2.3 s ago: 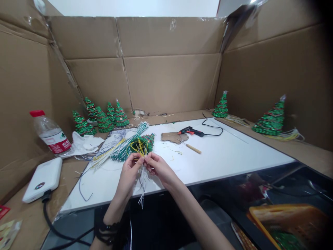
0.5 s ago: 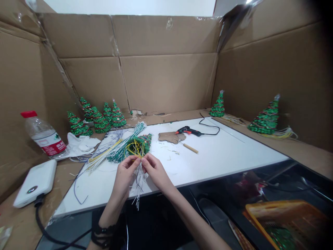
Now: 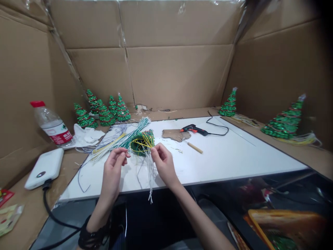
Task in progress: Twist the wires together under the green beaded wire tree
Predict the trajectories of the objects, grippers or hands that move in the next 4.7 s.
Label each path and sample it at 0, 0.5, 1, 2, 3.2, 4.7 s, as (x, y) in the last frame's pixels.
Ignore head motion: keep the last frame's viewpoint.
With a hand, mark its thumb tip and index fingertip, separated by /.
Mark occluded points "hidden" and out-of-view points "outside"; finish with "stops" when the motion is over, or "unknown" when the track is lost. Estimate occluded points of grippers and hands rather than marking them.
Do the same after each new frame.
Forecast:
left hand: (126, 153)/(128, 151) (159, 156)/(165, 142) (172, 147)/(171, 149) (170, 146)/(170, 145) (155, 161)/(153, 165) (156, 160)/(154, 163)
right hand: (153, 148)/(155, 156) (163, 148)/(168, 157) (172, 143)/(178, 152) (170, 145)/(175, 154) (159, 157)/(160, 165) (159, 159)/(161, 167)

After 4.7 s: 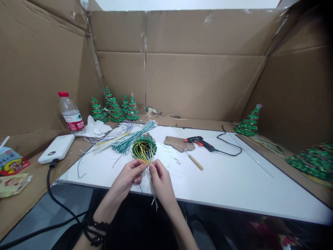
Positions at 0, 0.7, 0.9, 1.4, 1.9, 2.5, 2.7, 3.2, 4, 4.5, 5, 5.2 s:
left hand: (149, 164)/(146, 167) (153, 161)/(154, 163) (152, 161)/(153, 163) (152, 160)/(154, 162) (152, 160)/(153, 160) (154, 160)/(154, 160) (154, 160)/(154, 161) (154, 160)/(156, 160) (153, 161)/(154, 161) (152, 159)/(154, 159) stops
right hand: (151, 164)/(152, 173) (154, 164)/(156, 173) (152, 162)/(154, 171) (161, 161)/(156, 167) (157, 169)/(155, 168) (157, 164)/(154, 166) (157, 163)/(153, 166) (156, 161)/(153, 165) (157, 165)/(154, 168) (160, 166)/(156, 160) (156, 166)/(155, 166) (156, 165)/(154, 166)

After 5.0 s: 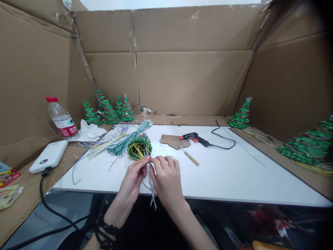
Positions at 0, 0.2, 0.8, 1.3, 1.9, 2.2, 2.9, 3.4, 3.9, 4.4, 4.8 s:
right hand: (152, 166)/(151, 166) (152, 165)/(151, 166) (152, 163)/(152, 169) (155, 162)/(154, 169) (153, 165)/(151, 171) (148, 165)/(149, 172) (152, 169)/(152, 168) (152, 166)/(150, 174) (151, 173)/(153, 175) (152, 169)/(152, 170) (149, 169)/(151, 178)

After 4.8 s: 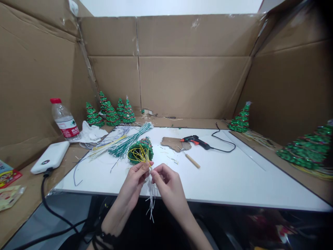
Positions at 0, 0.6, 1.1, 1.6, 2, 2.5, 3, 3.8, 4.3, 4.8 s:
right hand: (151, 171)/(153, 180) (152, 170)/(150, 181) (157, 171)/(156, 174) (153, 170)/(155, 180) (153, 172)/(152, 181) (153, 172)/(151, 174) (155, 172)/(154, 179) (149, 175)/(150, 184) (148, 172)/(148, 181) (150, 178)/(150, 181)

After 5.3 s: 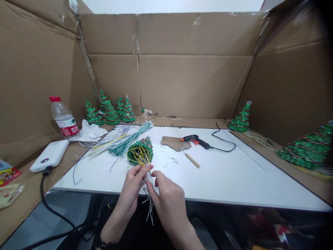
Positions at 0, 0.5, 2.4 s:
left hand: (151, 164)/(152, 167) (151, 165)/(152, 166) (148, 169)/(146, 177)
right hand: (151, 178)/(151, 181) (152, 177)/(151, 182) (146, 183)/(143, 192)

